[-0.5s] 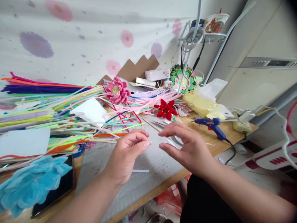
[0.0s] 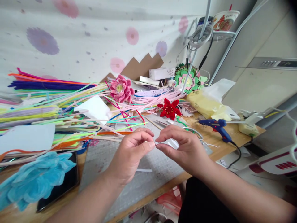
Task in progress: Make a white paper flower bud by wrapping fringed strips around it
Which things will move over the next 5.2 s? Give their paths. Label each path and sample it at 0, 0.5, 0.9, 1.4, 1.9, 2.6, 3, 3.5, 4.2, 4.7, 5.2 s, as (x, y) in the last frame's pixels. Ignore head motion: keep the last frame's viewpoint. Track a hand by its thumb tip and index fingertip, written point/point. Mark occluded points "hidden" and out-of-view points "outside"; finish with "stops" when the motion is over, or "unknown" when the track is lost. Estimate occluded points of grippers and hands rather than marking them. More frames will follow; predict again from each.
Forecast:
small white paper flower bud: (155, 143) (156, 145) (157, 146) (157, 144) (157, 145) (158, 145) (157, 145) (156, 150) (152, 145) (148, 146) (106, 163)
left hand: (154, 142)/(154, 147) (156, 144)/(155, 149) (156, 144)/(156, 149) (156, 143)/(157, 149) (157, 144)/(156, 149) (155, 144)/(157, 148) (156, 144)/(156, 148) (155, 148)/(156, 152) (154, 140)/(154, 143) (146, 143)/(147, 147) (107, 163)/(105, 167)
right hand: (157, 145)/(157, 145) (157, 146)/(157, 147) (157, 149)/(158, 148) (159, 146)/(160, 148) (158, 146)/(160, 148) (158, 147)/(161, 149) (158, 147)/(160, 148) (158, 151)/(159, 154) (170, 153)/(169, 157) (183, 155)/(184, 160) (196, 181)/(206, 191)

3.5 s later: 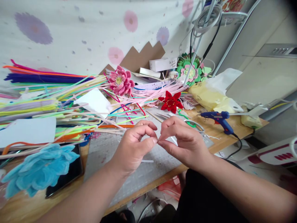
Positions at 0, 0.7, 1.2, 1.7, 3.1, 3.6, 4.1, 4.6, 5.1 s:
small white paper flower bud: (157, 141) (153, 136) (149, 137) (108, 154) hidden hidden hidden hidden hidden
left hand: (157, 139)/(158, 143) (155, 131)/(155, 134) (147, 135)/(148, 138) (109, 154)/(108, 158) unknown
right hand: (159, 142)/(160, 145) (172, 144)/(171, 148) (185, 145)/(186, 150) (199, 170)/(208, 179) (190, 186)/(191, 193) (179, 188)/(179, 203) (177, 201)/(174, 220) (160, 214)/(161, 208) outside/(169, 209)

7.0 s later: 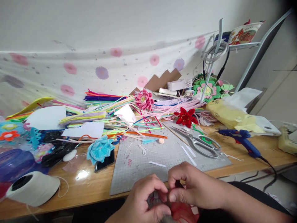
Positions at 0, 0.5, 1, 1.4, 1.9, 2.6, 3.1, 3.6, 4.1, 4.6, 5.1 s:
blue pipe-cleaner flower: (100, 149) (100, 149) (100, 149) (100, 149) (93, 153) (84, 156) (73, 167) stops
long pale pink pipe cleaner: hidden hidden hidden hidden hidden hidden hidden (141, 129) (168, 160) (167, 177) (167, 191)
left hand: (173, 217)/(169, 201) (158, 194)/(159, 201) (153, 193)/(156, 196) (160, 192)/(162, 198) unknown
right hand: (168, 201)/(171, 197) (162, 188)/(166, 195) (164, 192)/(160, 195) (175, 187)/(166, 196) (174, 191)/(170, 195) (177, 192)/(175, 199) (175, 193)/(174, 200) (181, 186)/(179, 193) (182, 164)/(177, 156) (184, 200)/(180, 211) (174, 188)/(170, 193)

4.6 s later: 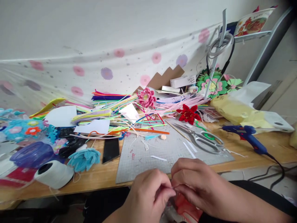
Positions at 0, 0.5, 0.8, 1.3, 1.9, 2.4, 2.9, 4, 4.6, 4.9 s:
long pale pink pipe cleaner: (164, 166) (165, 180) (165, 179) (155, 193) (158, 191) (159, 187) (154, 172) (132, 146) (139, 152) (140, 152)
large silver scissors: (197, 136) (197, 136) (197, 136) (197, 136) (197, 136) (197, 136) (197, 136) (204, 130) (186, 147) (183, 150)
left hand: (167, 187)/(168, 193) (169, 176)/(165, 186) (168, 177)/(164, 186) (168, 167)/(167, 176) (172, 172)/(168, 182) (171, 171)/(169, 180) (169, 153)/(165, 160) (144, 123)/(143, 126) (153, 130)/(152, 135) (153, 131)/(151, 136)
right hand: (178, 186)/(174, 195) (171, 177)/(167, 181) (172, 174)/(170, 179) (169, 169)/(164, 163) (173, 171)/(171, 174) (174, 169)/(173, 175) (180, 148)/(177, 147) (195, 133)/(203, 138) (184, 149)/(180, 145) (181, 150)/(177, 149)

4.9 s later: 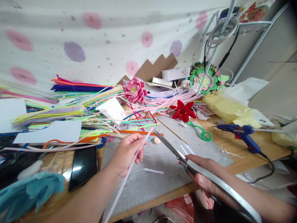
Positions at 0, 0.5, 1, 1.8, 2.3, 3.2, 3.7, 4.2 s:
long pale pink pipe cleaner: (128, 173) (127, 175) (127, 175) (124, 186) (124, 195) (122, 190) (120, 186) hidden
large silver scissors: (193, 167) (188, 172) (187, 173) (189, 176) (193, 185) (220, 154) (197, 158) (184, 160)
short pale pink pipe-cleaner piece: hidden hidden hidden hidden hidden hidden (152, 133) (139, 133)
left hand: (147, 138)/(144, 145) (147, 142)/(144, 148) (148, 141)/(148, 147) (150, 148)/(151, 153) (155, 157)/(152, 162) (164, 140)/(165, 141) (149, 134)/(145, 134) (139, 130)/(138, 132)
right hand: (195, 175)/(179, 162) (186, 185)/(184, 185) (184, 187)/(186, 186) (182, 192)/(187, 194) (184, 197)/(194, 203) (211, 155)/(211, 162) (194, 173)/(188, 154) (189, 168)/(179, 151)

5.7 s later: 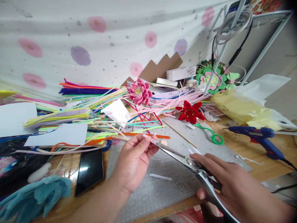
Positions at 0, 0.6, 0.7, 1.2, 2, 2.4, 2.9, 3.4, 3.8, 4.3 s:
left hand: (150, 137)/(149, 139) (153, 139)/(151, 142) (153, 139)/(151, 142) (154, 139)/(153, 142) (154, 141)/(152, 144) (154, 141)/(153, 145) (155, 143)/(156, 145) (157, 142)/(157, 145) (158, 143)/(158, 145) (158, 144)/(158, 143)
right hand: (202, 179)/(189, 159) (208, 178)/(189, 160) (207, 178)/(189, 161) (201, 178)/(189, 158) (205, 179)/(187, 162) (203, 179)/(189, 162) (202, 177)/(187, 160) (199, 181)/(188, 161) (203, 179)/(187, 161) (209, 176)/(190, 160)

